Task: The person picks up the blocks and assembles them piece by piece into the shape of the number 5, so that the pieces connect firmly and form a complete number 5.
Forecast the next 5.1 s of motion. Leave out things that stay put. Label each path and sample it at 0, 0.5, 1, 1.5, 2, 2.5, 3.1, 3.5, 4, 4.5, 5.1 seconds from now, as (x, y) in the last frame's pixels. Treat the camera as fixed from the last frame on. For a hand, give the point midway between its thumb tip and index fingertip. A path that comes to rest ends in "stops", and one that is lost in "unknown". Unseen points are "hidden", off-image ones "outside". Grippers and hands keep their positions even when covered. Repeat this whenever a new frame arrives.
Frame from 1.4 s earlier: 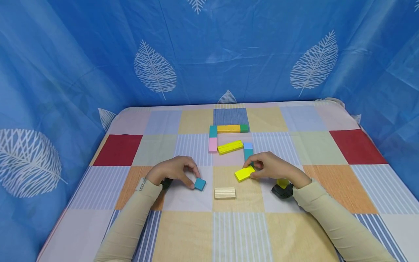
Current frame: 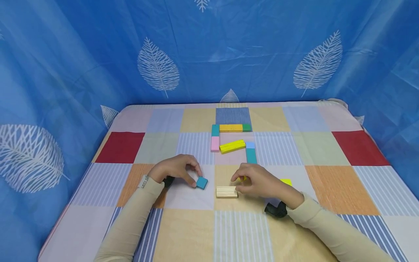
natural wood rectangular block: (227, 191) (226, 192) (227, 186) (227, 181) (227, 178) stops
right hand: (236, 187) (234, 195) (234, 188) (234, 183) (234, 179) (234, 178) (234, 178) (235, 175) (255, 167) (276, 172) (286, 180)

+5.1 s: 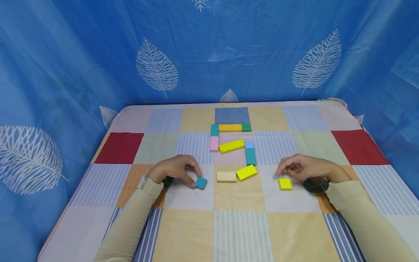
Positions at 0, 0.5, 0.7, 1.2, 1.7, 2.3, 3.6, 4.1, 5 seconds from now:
small teal square block: (201, 183) (201, 183) (201, 183) (201, 183) (205, 182) (208, 179) (211, 176) stops
small yellow square block: (285, 184) (285, 184) (285, 184) (282, 182) (281, 180) (280, 180) (279, 180) (277, 176) (256, 162)
left hand: (198, 184) (199, 184) (198, 184) (198, 184) (203, 182) (206, 181) (209, 177) stops
right hand: (286, 179) (285, 183) (286, 183) (285, 182) (284, 181) (283, 181) (283, 182) (280, 178) (260, 164)

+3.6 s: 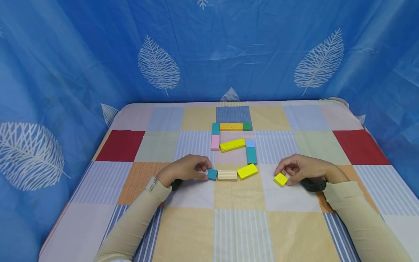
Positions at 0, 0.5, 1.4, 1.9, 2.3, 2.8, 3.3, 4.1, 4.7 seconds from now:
small yellow square block: (280, 179) (278, 175) (257, 161) (249, 158) (243, 156) (234, 155) (227, 156) (221, 160) (219, 161)
right hand: (284, 181) (281, 177) (261, 163) (252, 160) (245, 158) (237, 157) (229, 157) (223, 162) (222, 162)

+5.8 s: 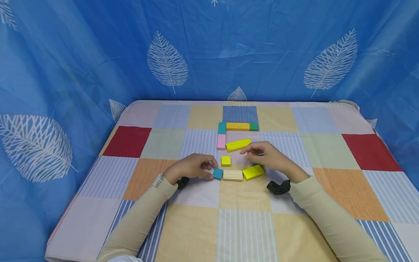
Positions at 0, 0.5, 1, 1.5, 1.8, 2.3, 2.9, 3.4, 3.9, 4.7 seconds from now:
small yellow square block: (226, 161) (226, 161) (226, 161) (226, 161) (226, 161) (226, 161) (222, 160) (213, 159) (210, 163) (211, 165)
left hand: (215, 175) (215, 175) (215, 175) (215, 167) (218, 161) (225, 161) (221, 160) (212, 158) (210, 162) (211, 163)
right hand: (245, 156) (255, 163) (258, 171) stops

